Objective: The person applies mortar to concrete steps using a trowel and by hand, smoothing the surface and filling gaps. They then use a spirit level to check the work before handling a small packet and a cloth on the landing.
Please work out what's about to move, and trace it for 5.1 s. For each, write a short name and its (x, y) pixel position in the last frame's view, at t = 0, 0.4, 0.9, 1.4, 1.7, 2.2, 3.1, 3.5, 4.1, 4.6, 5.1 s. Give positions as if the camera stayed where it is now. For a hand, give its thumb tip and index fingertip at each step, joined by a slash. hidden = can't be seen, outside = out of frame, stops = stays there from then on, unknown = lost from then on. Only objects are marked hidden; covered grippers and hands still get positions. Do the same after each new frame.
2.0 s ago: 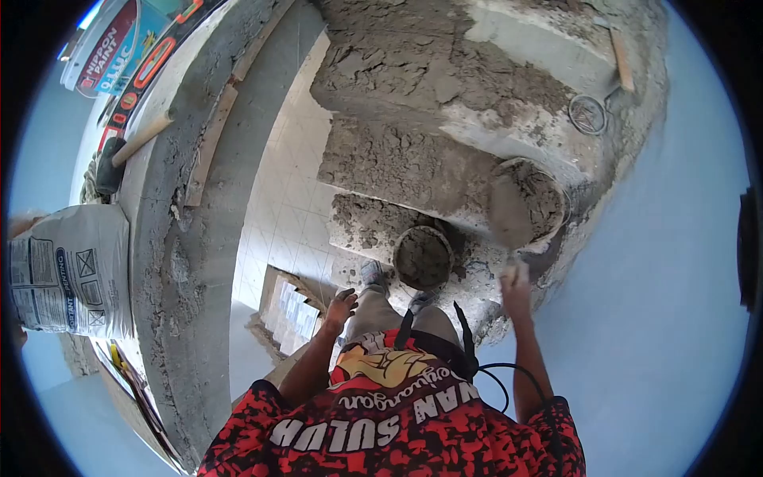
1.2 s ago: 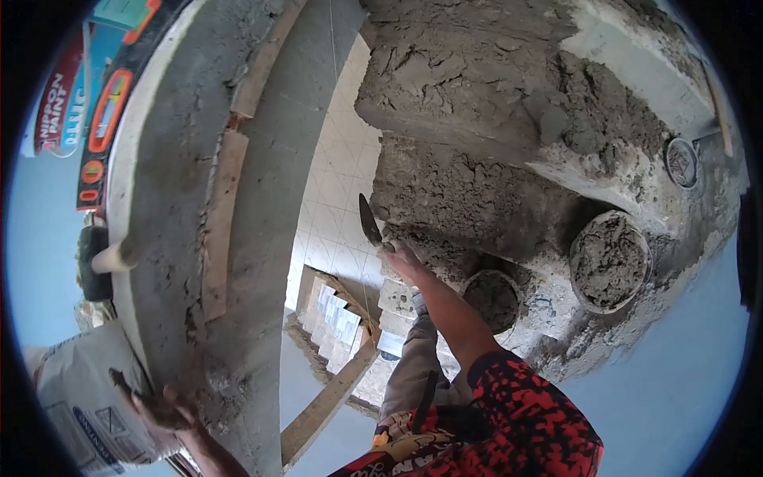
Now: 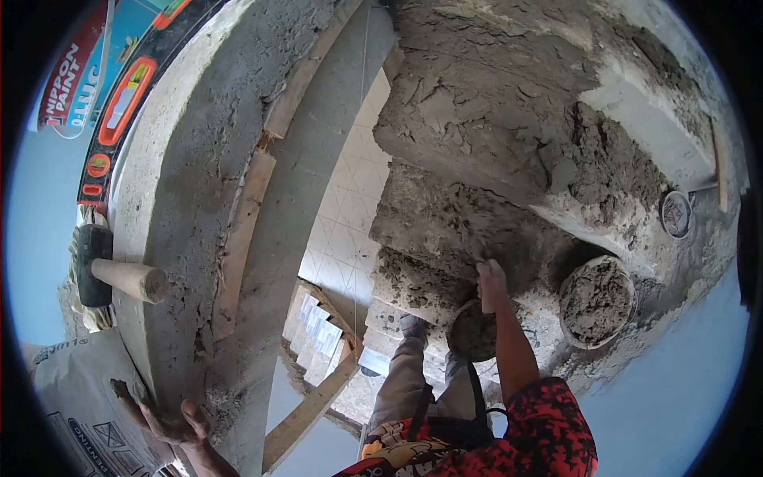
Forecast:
pointed steel trowel with wooden handle: (483, 253) (414, 207) (466, 251) (487, 251) (455, 273) (493, 280) (585, 304) (647, 336) (523, 306) (513, 297) (499, 262)
left hand: (180, 403)/(134, 399) (182, 400)/(135, 394) (182, 397)/(132, 389) (183, 398)/(131, 388) (182, 396)/(131, 389) (181, 398)/(130, 388) (168, 406)/(128, 392) (165, 410)/(126, 396) (170, 401)/(131, 387) (173, 391)/(130, 377) (184, 394)/(131, 384)
right hand: (479, 263)/(481, 268) (420, 235)/(429, 228) (462, 282)/(465, 276) (484, 279)/(486, 281) (470, 294)/(476, 292) (505, 295)/(512, 287) (586, 343)/(592, 338) (628, 366)/(640, 355) (519, 342)/(526, 335) (488, 306)/(490, 310) (484, 263)/(488, 267)

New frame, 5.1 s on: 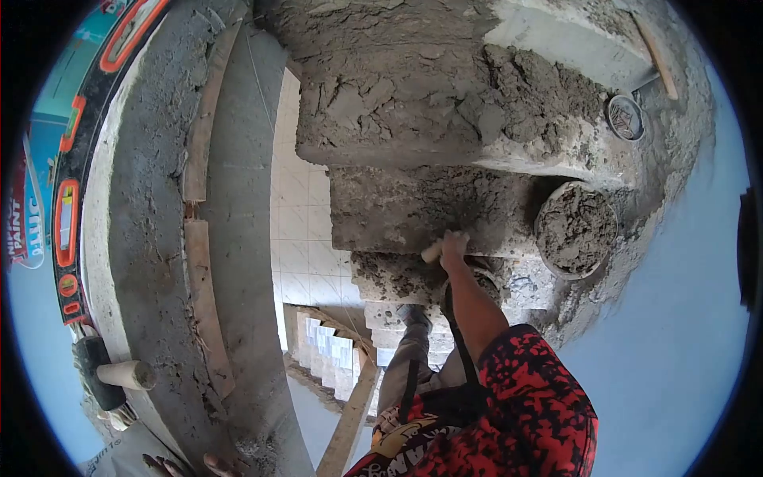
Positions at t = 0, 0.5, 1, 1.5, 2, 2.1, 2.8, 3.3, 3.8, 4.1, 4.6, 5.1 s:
pointed steel trowel with wooden handle: (463, 227) (453, 198) (537, 235) (612, 242) (618, 261) (618, 251) (413, 208) (416, 244) (478, 226) (528, 234) (599, 251) (605, 239)
left hand: (208, 455)/(163, 461) (203, 461)/(167, 462) (204, 473)/(167, 471) (200, 474)/outside (198, 473)/outside (199, 471)/(163, 476) (196, 456)/(163, 459) (193, 456)/(159, 457) (191, 452)/(156, 453) (202, 473)/(160, 470) (565, 209)/(546, 198) (587, 216)/(557, 200)
right hand: (448, 233)/(454, 235) (439, 204)/(448, 202) (531, 263)/(528, 257) (606, 281)/(617, 261) (606, 294)/(618, 273) (605, 296)/(618, 274) (422, 227)/(424, 228) (436, 265)/(441, 259) (485, 236)/(494, 234) (540, 269)/(548, 259) (608, 278)/(597, 275) (604, 272)/(605, 270)

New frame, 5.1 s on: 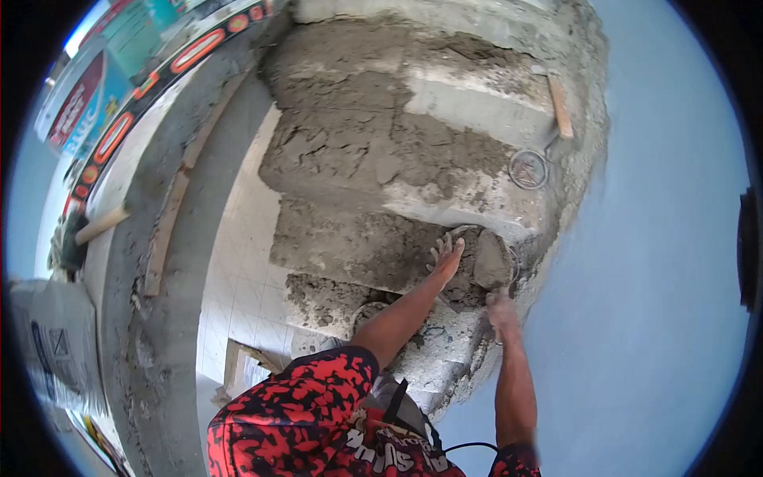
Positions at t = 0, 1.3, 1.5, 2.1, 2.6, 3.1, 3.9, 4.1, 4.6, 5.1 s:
pointed steel trowel with wooden handle: (491, 268) (385, 257) (339, 250) (338, 286) (367, 301) (399, 291) (426, 258) (409, 259) (409, 258) (410, 280)
left hand: (461, 240)/(442, 232) (260, 365)/(263, 366) (260, 364)/(263, 363) (258, 368)/(260, 367) (255, 350)/(258, 348) (259, 364)/(260, 362) (260, 360)/(262, 358) (258, 362)/(260, 361) stops
right hand: (490, 298)/(494, 298) (378, 281)/(388, 278) (338, 277)/(347, 270) (337, 309)/(344, 308) (363, 331)/(372, 327) (379, 297)/(385, 301) (404, 268)/(415, 270) (386, 266)/(399, 267) (382, 277)/(390, 273) (387, 286)/(392, 287)

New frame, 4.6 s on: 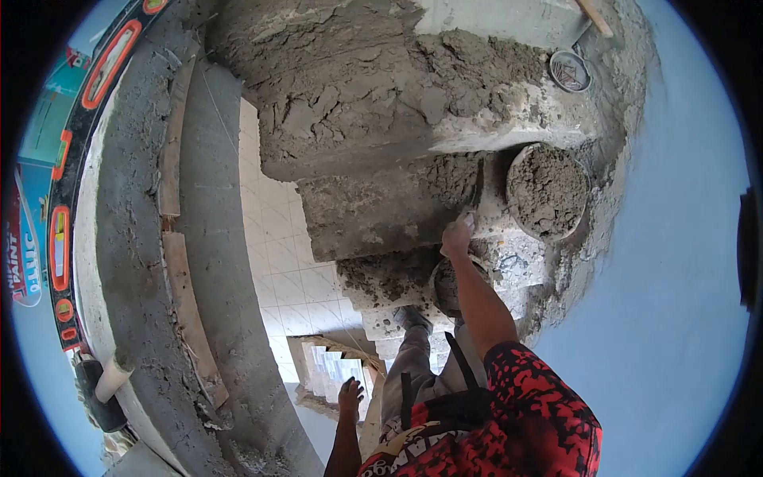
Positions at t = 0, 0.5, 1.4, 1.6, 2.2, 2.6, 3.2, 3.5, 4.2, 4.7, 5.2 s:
pointed steel trowel with wooden handle: (473, 198) (485, 222) (445, 211) (441, 197) (495, 206) (616, 199) (585, 196) (575, 218) (487, 199) (480, 209) (475, 229)
left hand: (354, 382)/(353, 378) (356, 382)/(355, 377) (366, 399)/(362, 394) (371, 405)/(368, 400) (379, 391)/(382, 388) (533, 216)/(518, 209) (570, 175)/(555, 183) (502, 249)/(474, 229) (178, 430)/(138, 415) (172, 427)/(132, 412) (174, 424)/(133, 410)
right hand: (452, 229)/(458, 221) (463, 237)/(466, 236) (432, 212)/(433, 214) (435, 201)/(434, 200) (498, 228)/(489, 233) (601, 241)/(595, 237) (582, 241)/(590, 223) (581, 271)/(581, 252) (461, 231)/(467, 227) (475, 240)/(482, 228) (453, 256)/(462, 251)

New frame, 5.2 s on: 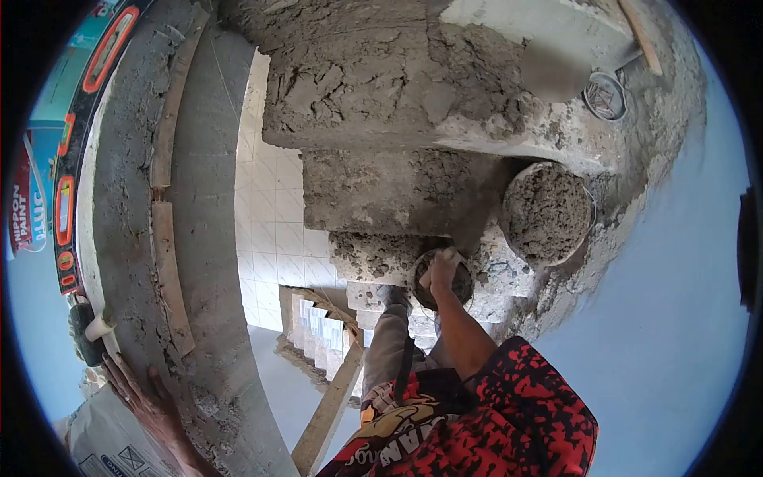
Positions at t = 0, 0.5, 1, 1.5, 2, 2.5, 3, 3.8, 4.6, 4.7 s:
pointed steel trowel with wooden handle: (465, 231) (412, 175) (460, 217) (561, 285) (570, 259) (565, 292) (567, 284) (489, 257) (455, 184) (440, 195)
right hand: (436, 254)/(446, 250) (400, 173)/(405, 174) (452, 240)/(450, 236) (540, 321)/(539, 307) (532, 267)/(554, 271) (549, 312)/(542, 304) (561, 316)/(561, 309) (489, 300)/(498, 290) (460, 207)/(460, 186) (464, 218)/(461, 200)

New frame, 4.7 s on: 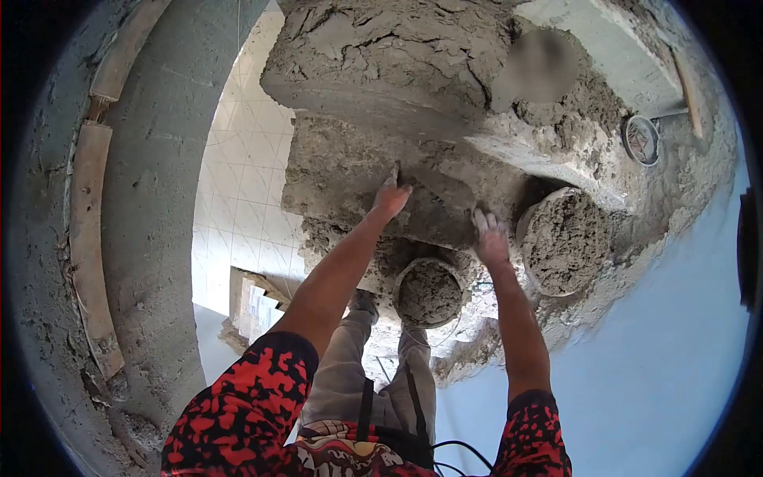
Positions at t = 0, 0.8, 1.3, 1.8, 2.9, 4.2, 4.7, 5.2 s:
pointed steel trowel with wooden handle: (455, 199) (457, 230) (486, 247) (623, 277) (599, 255) (459, 255) (395, 248) (524, 272)
left hand: (413, 187)/(398, 173) (436, 190)/(427, 164) (495, 216)/(481, 189) (636, 263)/(629, 230) (586, 253)/(555, 225) (374, 223)/(351, 209) (387, 218)/(366, 208) (537, 262)/(511, 230)
right hand: (478, 231)/(479, 209) (438, 245)/(436, 244) (479, 272)/(471, 272) (595, 319)/(608, 305) (598, 288)/(601, 283) (453, 286)/(456, 285) (379, 274)/(390, 267) (507, 328)/(507, 316)

